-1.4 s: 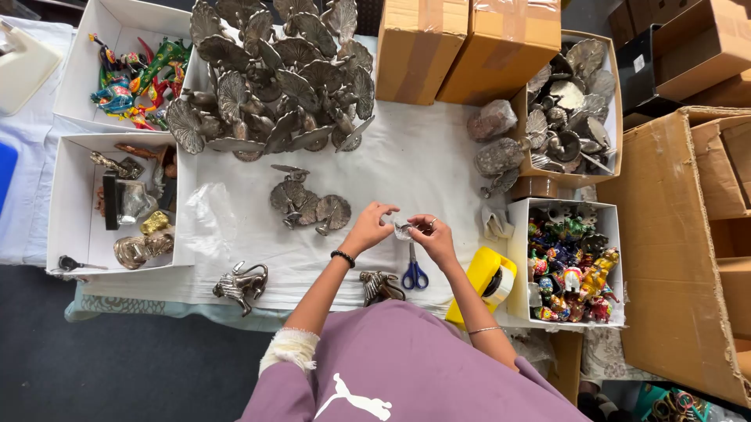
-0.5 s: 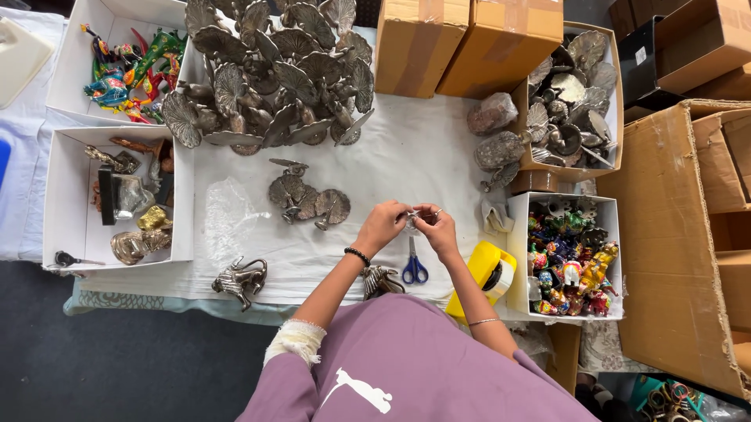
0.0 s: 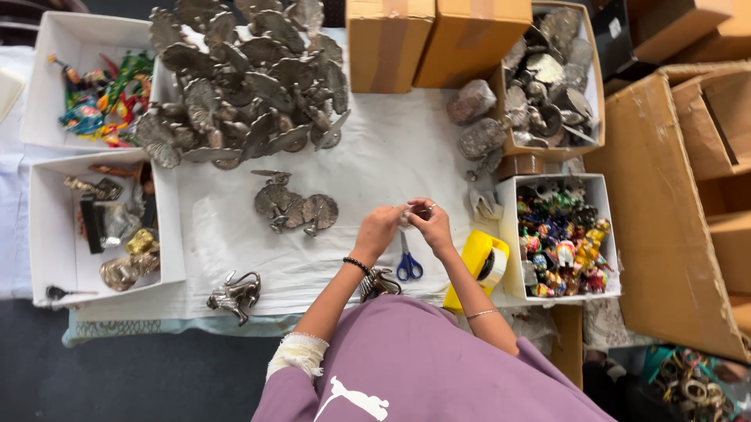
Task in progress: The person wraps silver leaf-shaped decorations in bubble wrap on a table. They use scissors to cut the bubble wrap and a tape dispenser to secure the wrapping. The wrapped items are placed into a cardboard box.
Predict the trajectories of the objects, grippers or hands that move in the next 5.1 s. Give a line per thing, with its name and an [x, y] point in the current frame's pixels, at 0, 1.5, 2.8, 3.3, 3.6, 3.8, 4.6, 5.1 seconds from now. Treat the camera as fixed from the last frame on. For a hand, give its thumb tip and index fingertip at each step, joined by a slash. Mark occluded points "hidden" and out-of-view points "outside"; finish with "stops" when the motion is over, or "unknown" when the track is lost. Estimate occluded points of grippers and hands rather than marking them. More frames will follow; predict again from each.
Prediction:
small bubble-wrapped silver ornament: [405, 217] [408, 217] [400, 214] [406, 217] [406, 224] [406, 219] [406, 222] [388, 211]
yellow tape dispenser: [479, 267] [479, 267] [479, 267] [479, 267] [479, 267] [478, 269] [475, 251] [475, 251]
left hand: [400, 220]/[406, 207] [405, 210]/[406, 207] [396, 213]/[405, 208] [407, 209]/[402, 212] [407, 210]/[396, 203] [408, 208]/[403, 208] [404, 214]/[402, 212] [375, 197]/[380, 201]
right hand: [408, 212]/[411, 203] [473, 322]/[466, 321] [401, 221]/[412, 184] [405, 222]/[411, 184] [450, 259]/[505, 239] [460, 278]/[522, 265] [462, 188]/[472, 204] [465, 202]/[473, 206]

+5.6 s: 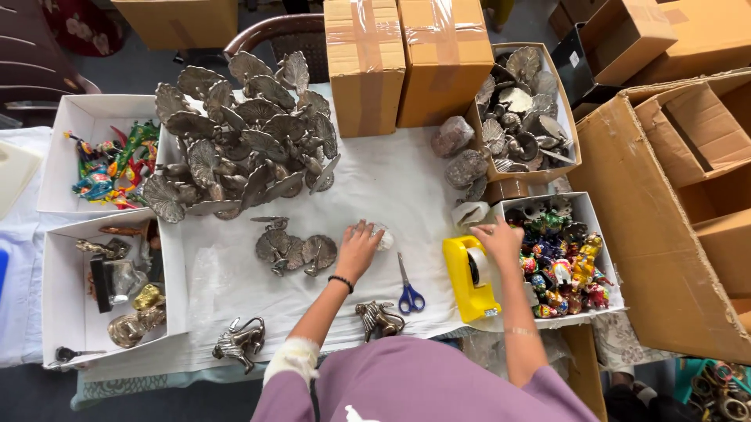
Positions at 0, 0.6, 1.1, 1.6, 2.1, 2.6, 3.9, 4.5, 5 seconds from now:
small bubble-wrapped silver ornament: [380, 238] [387, 205] [393, 182] [377, 236] [392, 246] [374, 259] [414, 134] stops
yellow tape dispenser: [471, 278] [471, 278] [471, 278] [471, 278] [471, 278] [471, 278] [481, 256] [485, 254] [480, 262]
white wiping cloth: [471, 213] [466, 198] [436, 214] [404, 202] [406, 231] [397, 248] [402, 254] stops
silver leaf-shaped peacock ornament: [318, 253] [318, 253] [318, 253] [318, 253] [318, 253] [318, 253] [318, 253] [340, 250] [369, 240]
left hand: [372, 242]/[381, 229] [375, 207]/[384, 202] [382, 181]/[392, 176] [365, 238]/[385, 225] [371, 246]/[390, 237] [359, 250]/[374, 246] [375, 212]/[377, 205] [350, 265]/[337, 241] [382, 249]/[366, 244]
right hand: [478, 223]/[482, 220] [442, 216]/[448, 217] [439, 234]/[440, 228] [406, 221]/[409, 221] [401, 239]/[414, 235] [415, 246]/[432, 227] [467, 260]/[500, 242] [473, 258]/[508, 241] [396, 286]/[396, 271]

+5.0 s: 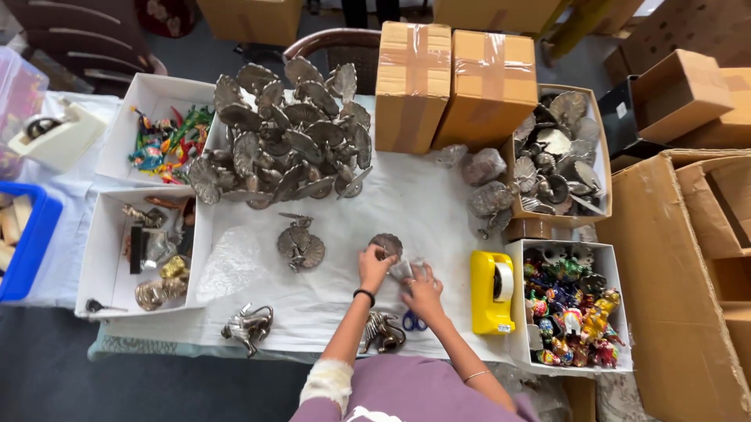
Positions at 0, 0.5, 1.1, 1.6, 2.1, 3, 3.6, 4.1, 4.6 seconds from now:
white wiping cloth: [410, 272] [413, 255] [416, 238] [407, 262] [395, 267] [417, 275] [406, 257] [404, 274] [387, 246]
silver leaf-shaped peacock ornament: [385, 249] [397, 260] [386, 254] [398, 282] [388, 275] [407, 282] [399, 279] [393, 277] [370, 257]
left hand: [396, 259]/[381, 251] [386, 258]/[396, 245] [368, 239]/[395, 246] [390, 253]/[402, 268] [378, 255]/[395, 263] [400, 258]/[417, 263] [390, 260]/[405, 249] [392, 254]/[406, 257] [350, 237]/[374, 239]
right hand: [402, 298]/[405, 284] [406, 268]/[411, 250] [418, 256]/[414, 248] [404, 273]/[402, 250] [397, 282]/[409, 253] [404, 295]/[414, 266] [393, 269]/[399, 251] [401, 294]/[401, 271] [381, 264]/[376, 249]

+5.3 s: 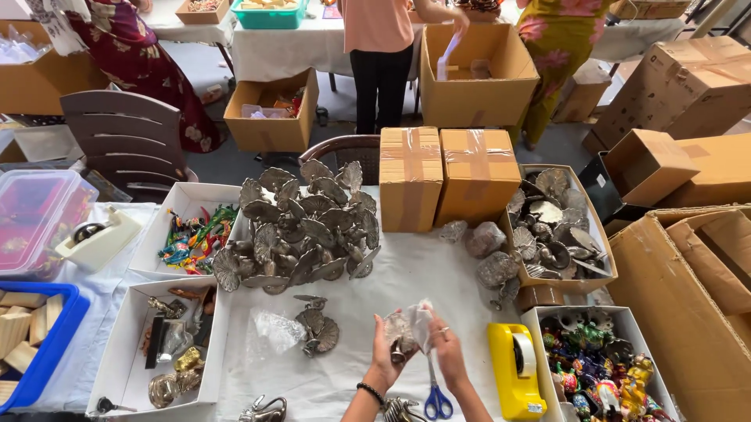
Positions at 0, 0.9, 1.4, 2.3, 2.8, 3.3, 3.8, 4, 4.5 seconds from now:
white wiping cloth: [421, 322] [420, 338] [408, 334] [450, 315] [430, 316] [463, 315] [425, 275] [413, 280] [423, 313]
silver leaf-shaped peacock ornament: [400, 333] hidden hidden [422, 305] [415, 320] [408, 310] stops
left hand: [376, 315]/[402, 309] [404, 321]/[418, 319] [403, 328]/[421, 318] [399, 282]/[430, 280] [413, 287]/[437, 300] [391, 293]/[408, 283] [419, 304]/[415, 284] [400, 297]/[410, 277] [371, 286]/[408, 277]
right hand: [424, 326]/[415, 315] [421, 350]/[417, 347] [408, 333]/[414, 315] [423, 330]/[435, 302] [417, 328]/[421, 293] [438, 330]/[436, 322] [394, 295]/[417, 282] [401, 287]/[420, 272] [429, 324]/[428, 302]

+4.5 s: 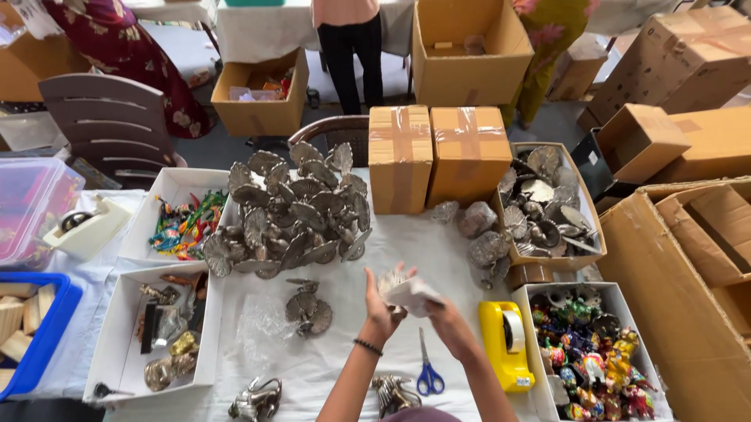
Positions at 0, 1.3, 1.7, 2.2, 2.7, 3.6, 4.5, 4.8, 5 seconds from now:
white wiping cloth: [415, 295] [406, 299] [408, 299] [413, 291] [422, 296] [424, 296] [421, 309] [430, 306] [427, 297]
silver leaf-shaped peacock ornament: [395, 291] [405, 302] [406, 306] [405, 308] [413, 310] [414, 285] [403, 297] [419, 289] [419, 293]
left hand: [363, 270]/[401, 261] [394, 285]/[406, 294] [393, 285]/[405, 296] [396, 292]/[408, 294] [410, 291]/[417, 299] [402, 275]/[433, 282] [399, 291]/[428, 293] [417, 291]/[428, 291] [422, 297]/[428, 304]
right hand: [421, 306]/[421, 285] [408, 310]/[406, 287] [413, 306]/[406, 293] [417, 316]/[407, 298] [418, 315]/[431, 285] [404, 325]/[406, 305] [426, 310]/[429, 301] [444, 296]/[443, 281] [433, 282]/[440, 267]

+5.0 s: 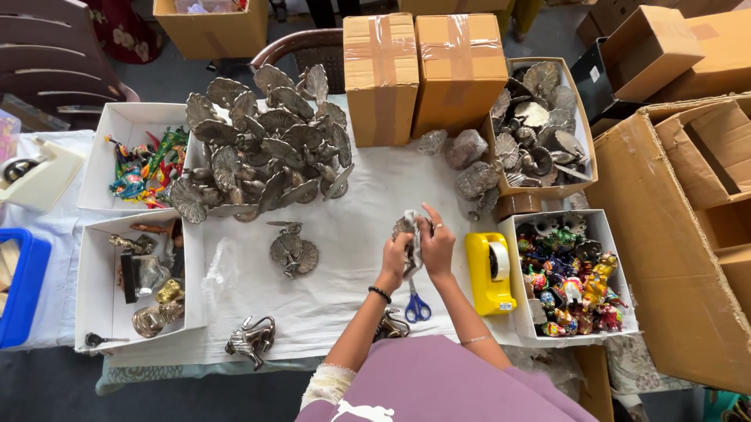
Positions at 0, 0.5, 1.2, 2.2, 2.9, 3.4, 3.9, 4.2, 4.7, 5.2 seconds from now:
white wiping cloth: [414, 234] [406, 249] [430, 243] [451, 273] stops
silver leaf-shaped peacock ornament: [405, 234] [393, 244] hidden [383, 242] [373, 245] stops
clear bubble wrap sheet: [218, 272] [218, 272] [218, 272] [218, 272] [195, 265] [200, 270] [263, 249] [312, 238] [373, 183] [362, 182]
left hand: [408, 234]/[415, 241] [399, 238]/[403, 233] [409, 243]/[409, 250] [381, 239]/[384, 247] [273, 291]/[253, 268] [264, 276]/[266, 273] [360, 235]/[360, 232] [371, 235]/[372, 228] [362, 259]/[352, 240] [358, 259]/[365, 241]
right hand: [420, 220]/[427, 204] [397, 224]/[391, 225] [449, 235]/[445, 228] [479, 260]/[469, 251] unknown

